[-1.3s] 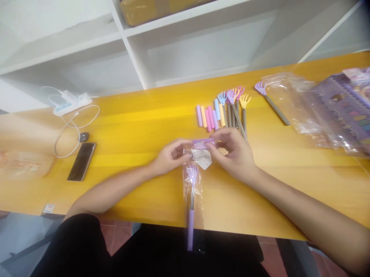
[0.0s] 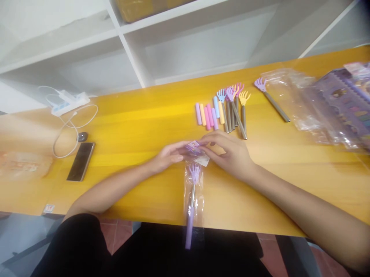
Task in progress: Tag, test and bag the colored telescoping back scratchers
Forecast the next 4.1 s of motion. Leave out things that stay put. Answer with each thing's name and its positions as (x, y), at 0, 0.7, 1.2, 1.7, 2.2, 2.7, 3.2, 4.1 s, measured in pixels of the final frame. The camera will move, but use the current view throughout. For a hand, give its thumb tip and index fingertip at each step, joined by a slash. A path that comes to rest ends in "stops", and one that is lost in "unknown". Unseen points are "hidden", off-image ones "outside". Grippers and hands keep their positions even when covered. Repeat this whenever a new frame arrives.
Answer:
small purple paper tag: (194, 148) (196, 149) (195, 151) (195, 154) (195, 156) (194, 155) (192, 156) (191, 154)
left hand: (184, 157)/(197, 144) (185, 158)/(198, 143) (184, 156)/(198, 141) (184, 156)/(197, 140) (184, 156)/(197, 140) (187, 157)/(199, 141) (192, 159)/(197, 147) (194, 160)/(196, 153)
right hand: (203, 148)/(198, 145) (206, 145)/(198, 143) (204, 149)/(194, 148) (205, 152)/(195, 147) (203, 156)/(192, 151) (203, 147)/(200, 135) (200, 158)/(193, 155) (193, 159)/(194, 151)

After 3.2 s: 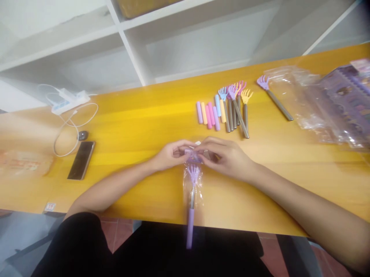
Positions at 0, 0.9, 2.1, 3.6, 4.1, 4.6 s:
telescoping metal rod with purple claw: (275, 99) (275, 99) (275, 99) (275, 99) (271, 97) (262, 87)
left hand: (193, 158)/(198, 146) (194, 159)/(197, 152) (193, 158)/(193, 154) (186, 155)/(195, 146) (188, 159)/(191, 157) (187, 161)/(190, 159)

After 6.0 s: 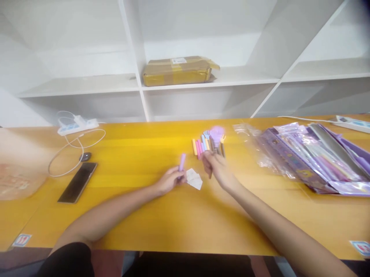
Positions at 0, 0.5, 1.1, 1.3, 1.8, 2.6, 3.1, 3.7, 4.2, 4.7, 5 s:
telescoping metal rod with purple claw: (216, 150) (233, 154) (229, 156) (227, 158) (231, 157) (207, 148) (203, 154) (197, 156) (196, 159) (198, 163) (199, 168)
light purple handle grip: (182, 163) (190, 170) (191, 171) (193, 172) (191, 172) (171, 155) (163, 155) (164, 158) (165, 161) (167, 166) (171, 171)
left hand: (186, 172)/(184, 176) (187, 171)/(188, 182) (189, 172)/(188, 182) (189, 173)/(189, 183) (189, 174)/(190, 182) (172, 156)/(173, 157) (167, 156)/(165, 156) (168, 159)/(165, 158) (170, 163)/(167, 161) (173, 168)/(169, 166) (178, 173)/(172, 171)
right hand: (203, 153)/(201, 161) (227, 149)/(221, 157) (223, 152)/(216, 161) (223, 152)/(216, 161) (224, 152)/(216, 164) (226, 137)/(218, 141) (216, 151)/(216, 154) (212, 152)/(210, 159) (210, 158)/(207, 160) (211, 164)/(207, 165) (208, 168)/(205, 168)

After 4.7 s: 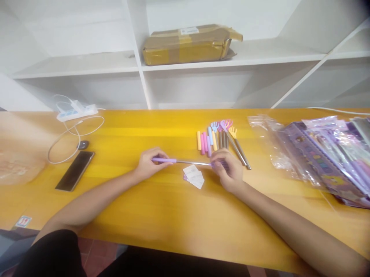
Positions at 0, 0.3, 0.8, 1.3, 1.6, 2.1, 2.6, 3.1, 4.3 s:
telescoping metal rod with purple claw: (199, 163) (200, 170) (195, 164) (192, 156) (188, 159) (186, 164) (192, 147) (210, 130) (204, 140)
light purple handle grip: (165, 160) (168, 167) (168, 161) (169, 157) (167, 160) (168, 165) (158, 147) (130, 134) (132, 139)
left hand: (172, 163)/(167, 160) (176, 169)/(170, 166) (177, 165)/(170, 162) (173, 159)/(171, 156) (173, 162)/(176, 158) (175, 166)/(172, 164) (160, 147)/(157, 149) (135, 135)/(134, 133) (133, 138)/(134, 140)
right hand: (215, 161)/(211, 163) (211, 167)/(207, 167) (203, 164)/(201, 161) (203, 156)/(204, 151) (196, 163)/(194, 157) (195, 165)/(191, 165) (221, 146)/(213, 144) (282, 125)/(277, 126) (261, 138)/(268, 144)

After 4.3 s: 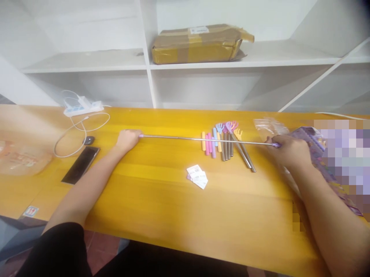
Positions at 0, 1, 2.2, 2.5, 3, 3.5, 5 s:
telescoping metal rod with purple claw: (209, 140) (214, 141) (190, 169) (190, 169) (189, 168) (189, 169) (205, 140)
light purple handle grip: (137, 136) (138, 136) (174, 167) (174, 166) (174, 165) (174, 165) (135, 135)
left hand: (138, 135)/(139, 137) (139, 136)/(139, 138) (175, 165)/(172, 168) (176, 165)/(171, 168) (175, 164)/(171, 167) (176, 164)/(171, 167) (137, 134)/(134, 138)
right hand: (268, 141)/(275, 147) (279, 139)/(285, 148) (199, 167)/(202, 172) (197, 168)/(201, 172) (197, 167)/(202, 171) (199, 167)/(202, 173) (265, 144)/(265, 148)

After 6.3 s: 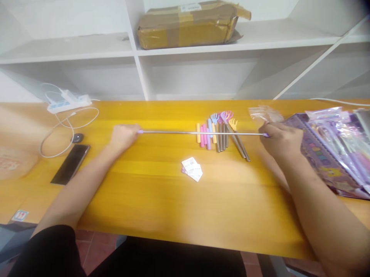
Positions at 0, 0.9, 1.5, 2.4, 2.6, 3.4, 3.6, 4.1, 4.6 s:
telescoping metal rod with purple claw: (204, 133) (187, 155) (187, 155) (188, 153) (192, 133) (210, 120) (209, 119) (207, 118) (206, 118)
light purple handle grip: (137, 132) (171, 152) (170, 152) (170, 150) (145, 129) (122, 119) stops
left hand: (141, 130)/(138, 137) (170, 148)/(167, 153) (171, 148)/(168, 153) (170, 145)/(167, 151) (144, 123)/(140, 132) (127, 113)/(115, 122) (126, 113)/(115, 122) stops

